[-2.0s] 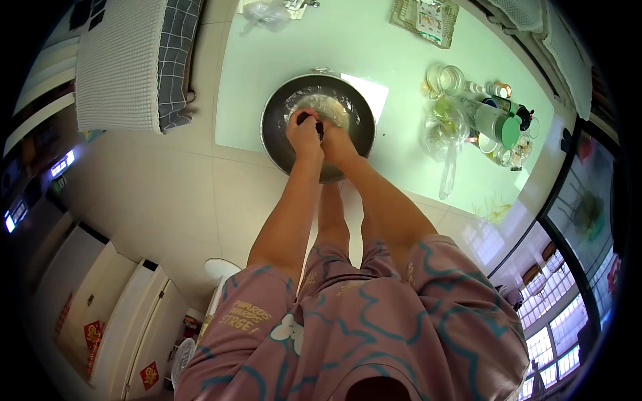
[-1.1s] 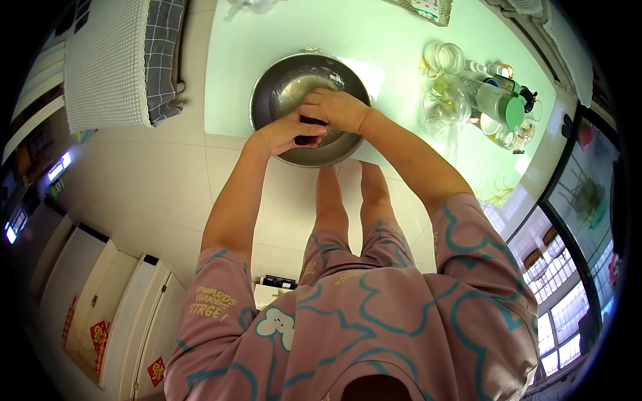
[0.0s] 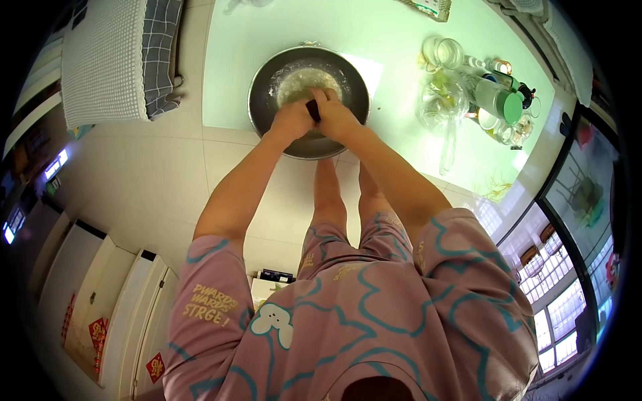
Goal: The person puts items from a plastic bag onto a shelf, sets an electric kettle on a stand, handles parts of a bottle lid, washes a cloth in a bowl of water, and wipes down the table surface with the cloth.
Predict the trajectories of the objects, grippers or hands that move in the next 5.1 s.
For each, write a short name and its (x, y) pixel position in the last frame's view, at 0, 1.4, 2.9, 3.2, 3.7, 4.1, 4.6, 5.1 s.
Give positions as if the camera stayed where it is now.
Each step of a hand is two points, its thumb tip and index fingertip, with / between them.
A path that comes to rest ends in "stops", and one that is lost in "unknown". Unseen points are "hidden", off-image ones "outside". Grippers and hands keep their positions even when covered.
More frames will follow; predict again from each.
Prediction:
dark brown cloth: (313, 109) (322, 117) (318, 119) (331, 130) (270, 122) (301, 131) (280, 135) (431, 208)
left hand: (311, 120)/(307, 111) (315, 120)/(314, 109) (312, 135)/(298, 105) (233, 113)/(272, 92) (250, 110)/(276, 95) (257, 123)/(294, 109) (262, 137)/(294, 121) (361, 188)/(347, 161)
right hand: (315, 122)/(313, 100) (318, 134)/(317, 122) (321, 112)/(327, 98) (354, 121)/(346, 109) (284, 146)/(286, 122) (302, 117)/(302, 101) (278, 180)/(295, 141) (447, 206)/(437, 189)

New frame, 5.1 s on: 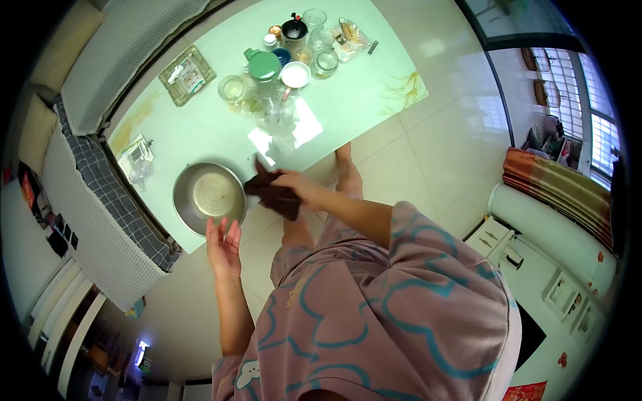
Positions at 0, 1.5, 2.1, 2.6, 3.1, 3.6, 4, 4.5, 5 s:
dark brown cloth: (272, 191) (402, 53) (361, 97) (375, 70) (353, 90) (358, 75) (315, 92) (406, 72) (322, 115)
left hand: (213, 227)/(211, 218) (377, 52)/(373, 43) (375, 53)/(375, 46) (373, 155)/(377, 152) (358, 146)/(359, 144) (353, 162)/(354, 160) (345, 175)/(346, 170) (291, 140)/(266, 146) (286, 116)/(266, 128)
right hand: (276, 179)/(269, 176) (401, 60)/(405, 55) (352, 96)/(349, 84) (378, 77)/(372, 67) (366, 93)/(356, 81) (358, 87)/(359, 72) (322, 103)/(312, 92) (406, 82)/(400, 68) (332, 122)/(322, 112)

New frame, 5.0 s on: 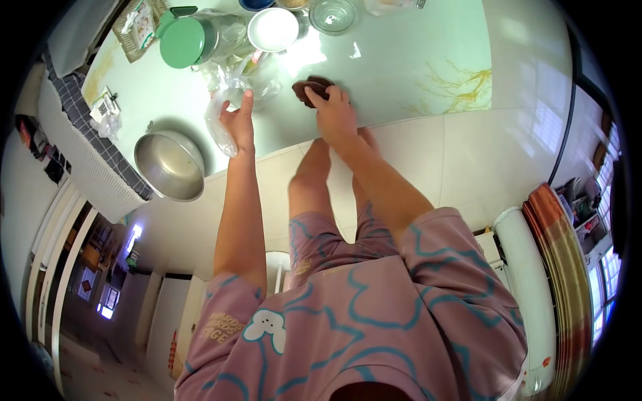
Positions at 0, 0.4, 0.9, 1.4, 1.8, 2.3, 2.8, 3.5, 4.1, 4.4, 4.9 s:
dark brown cloth: (314, 90) (360, 58) (367, 70) (367, 70) (367, 70) (359, 58) (368, 73) (368, 73) (374, 64) (361, 62) (233, 112)
clear plastic bag with green fruit: (241, 85) (241, 81) (239, 78) (236, 79) (239, 82) (239, 83) (243, 75) (251, 75) (245, 81) (231, 93) (188, 205)
left hand: (251, 91)/(227, 99) (246, 95)/(225, 97) (241, 100)/(217, 92) (241, 101)/(224, 90) (240, 102)/(212, 94) (238, 106)/(203, 97) (250, 87)/(223, 84) (257, 91)/(231, 88) (239, 82)/(219, 80) (208, 114)/(201, 121) (179, 220)/(172, 224)
right hand: (326, 104)/(314, 86) (361, 81)/(355, 56) (275, 74)/(284, 66) (262, 65)/(267, 65) (306, 73)/(306, 65) (355, 69)/(359, 54) (262, 127)/(260, 97) (299, 130)/(296, 107) (373, 87)/(376, 59) (354, 87)/(365, 59) (252, 119)/(246, 102)

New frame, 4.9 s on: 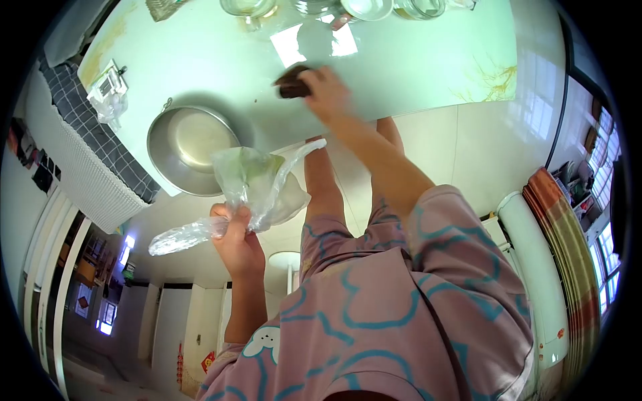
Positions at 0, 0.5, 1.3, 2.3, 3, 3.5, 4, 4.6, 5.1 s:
dark brown cloth: (296, 82) (351, 42) (304, 100) (368, 81) (305, 45) (222, 4) (251, 71) (373, 96) (349, 88)
clear plastic bag with green fruit: (256, 188) (232, 190) (271, 142) (441, 54) stops
clear glass mug: (248, 5) (248, 5) (248, 5) (248, 5) (226, 9) (171, 48) (220, 23) (276, 30) (280, 33)
left hand: (242, 210)/(231, 217) (219, 216)/(209, 222) (263, 168)/(250, 172) (277, 84)/(279, 83) (214, 21)/(220, 18) (160, 62)/(165, 50) (205, 37)/(212, 25) (262, 40)/(258, 32) (217, 53)/(216, 51)
right hand: (319, 92)/(313, 72) (340, 61)/(361, 42) (320, 118)/(315, 101) (362, 103)/(382, 79) (284, 68)/(322, 45) (230, 23)/outside (269, 80)/(251, 70) (365, 113)/(382, 88) (331, 103)/(358, 86)

